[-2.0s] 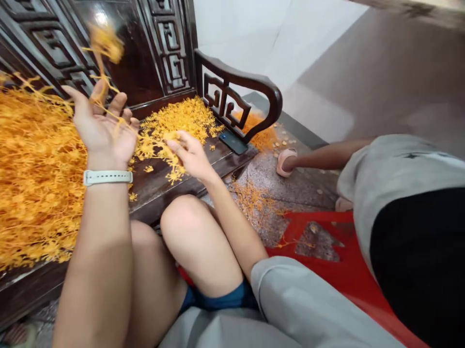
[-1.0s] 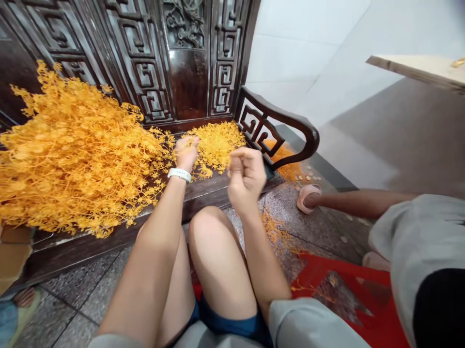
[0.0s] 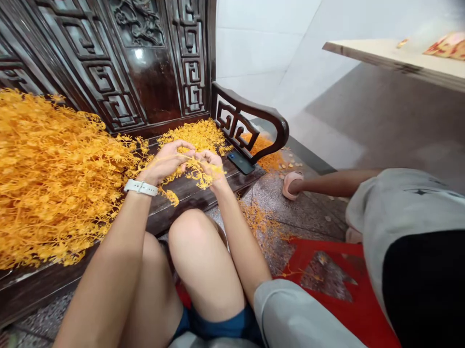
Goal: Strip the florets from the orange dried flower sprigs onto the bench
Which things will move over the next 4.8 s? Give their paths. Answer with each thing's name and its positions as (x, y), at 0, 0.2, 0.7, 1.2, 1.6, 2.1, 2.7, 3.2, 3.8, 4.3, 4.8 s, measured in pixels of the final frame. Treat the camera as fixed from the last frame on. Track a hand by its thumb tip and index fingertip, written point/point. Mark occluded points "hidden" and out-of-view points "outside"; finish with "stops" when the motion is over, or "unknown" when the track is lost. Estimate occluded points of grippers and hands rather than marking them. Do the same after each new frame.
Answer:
orange dried flower sprig: (187, 169) (180, 166) (164, 157) (181, 158) (183, 154) (141, 131) (150, 130) (151, 142) (151, 132) (149, 133) (141, 121)
left hand: (200, 153)/(195, 152) (195, 141)/(187, 146) (165, 124)/(168, 138) (189, 133)/(185, 148) (195, 137)/(187, 148) (142, 126)/(144, 135) (151, 127)/(156, 127) (155, 141)/(159, 141) (154, 124)/(166, 123) (149, 124)/(155, 133) (131, 120)/(146, 131)
right hand: (194, 149)/(198, 161) (196, 149)/(202, 161) (206, 142)/(206, 145) (190, 148)/(194, 158) (190, 160)/(191, 165) (224, 134)/(213, 136) (180, 159)/(184, 158) (181, 190)/(177, 192) (196, 151)/(187, 154) (187, 180)/(186, 181) (191, 150)/(188, 160)

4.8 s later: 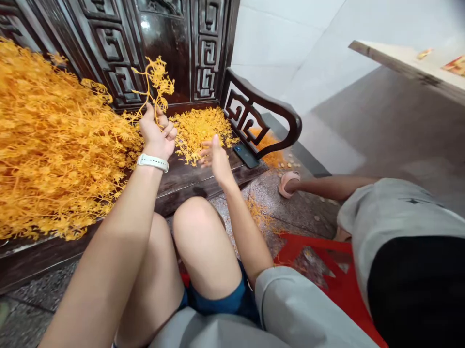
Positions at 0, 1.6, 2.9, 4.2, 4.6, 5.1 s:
orange dried flower sprig: (155, 97) (185, 144) (155, 114) (146, 108) (158, 126) (163, 131)
left hand: (144, 95)/(160, 109) (197, 116)/(191, 139) (127, 102)/(154, 117) (130, 92)/(153, 112) (148, 91)/(166, 118) (151, 95)/(160, 118)
right hand: (206, 136)/(198, 146) (211, 120)/(206, 136) (250, 115)/(240, 105) (210, 139)/(205, 146) (181, 167)/(197, 186) (227, 203)/(216, 202)

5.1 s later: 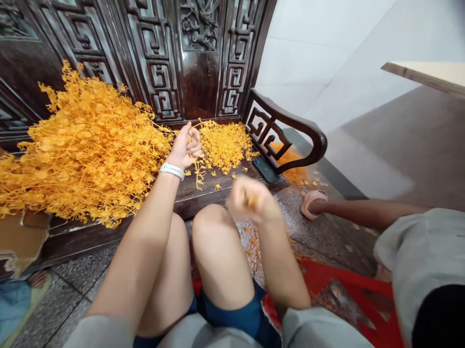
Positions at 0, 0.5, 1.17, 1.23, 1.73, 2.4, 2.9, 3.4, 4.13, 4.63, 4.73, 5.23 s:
orange dried flower sprig: (192, 145) (195, 147) (190, 133) (187, 136) (204, 144) (183, 137) (178, 134) (190, 141) (209, 152) hidden hidden hidden
left hand: (186, 116)/(191, 135) (227, 137)/(216, 160) (204, 123)/(201, 142) (201, 123)/(199, 142) (224, 128)/(217, 147) (196, 124)/(196, 141) (189, 129)/(195, 140) unknown
right hand: (245, 212)/(234, 211) (231, 150)/(226, 155) (194, 300)/(191, 283) (210, 294)/(204, 283) (228, 158)/(225, 161) (219, 192)/(214, 196) (224, 177)/(221, 181) (244, 169)/(247, 156) (227, 171)/(216, 175) (263, 242)/(269, 244) (263, 236)/(265, 237) (167, 139)/(164, 134)

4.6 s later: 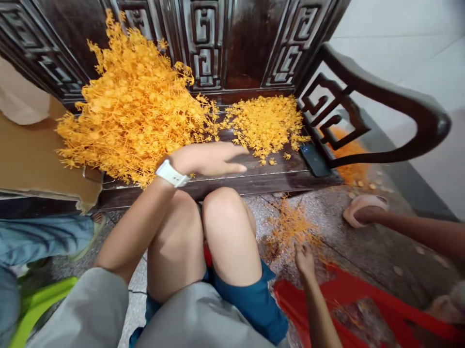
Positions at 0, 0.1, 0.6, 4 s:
left hand: (241, 170)/(246, 156) (215, 146)/(220, 137) (191, 123)/(182, 96) (260, 110)/(252, 94)
right hand: (294, 240)/(300, 244) (295, 234)/(297, 235) (204, 113)/(200, 107) (311, 56)/(273, 74)

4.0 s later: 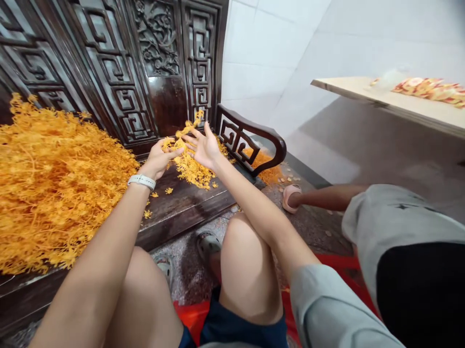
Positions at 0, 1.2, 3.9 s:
orange dried flower sprig: (183, 143) (141, 159) (159, 157)
left hand: (185, 150)/(176, 139) (144, 156)/(132, 157) (153, 145)/(155, 142)
right hand: (200, 117)/(185, 126) (184, 145)/(186, 150) (208, 144)/(214, 148)

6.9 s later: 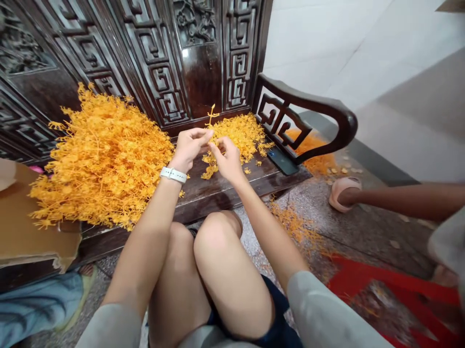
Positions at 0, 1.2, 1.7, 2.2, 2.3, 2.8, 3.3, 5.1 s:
orange dried flower sprig: (210, 143) (179, 157) (209, 147) (209, 143) (205, 138) (221, 157) (203, 137) (219, 133)
left hand: (212, 130)/(210, 134) (167, 134)/(167, 133) (210, 130)/(206, 119) (215, 133)/(213, 136) (213, 134)/(212, 138) (223, 145)/(224, 144) (204, 131)/(205, 120) (212, 130)/(213, 116)
right hand: (209, 141)/(212, 144) (246, 136)/(238, 129) (217, 150)/(213, 154) (231, 147)/(227, 149) (236, 149)/(233, 151) (233, 142)/(236, 150) (255, 141)/(273, 128) (354, 124)/(348, 117)

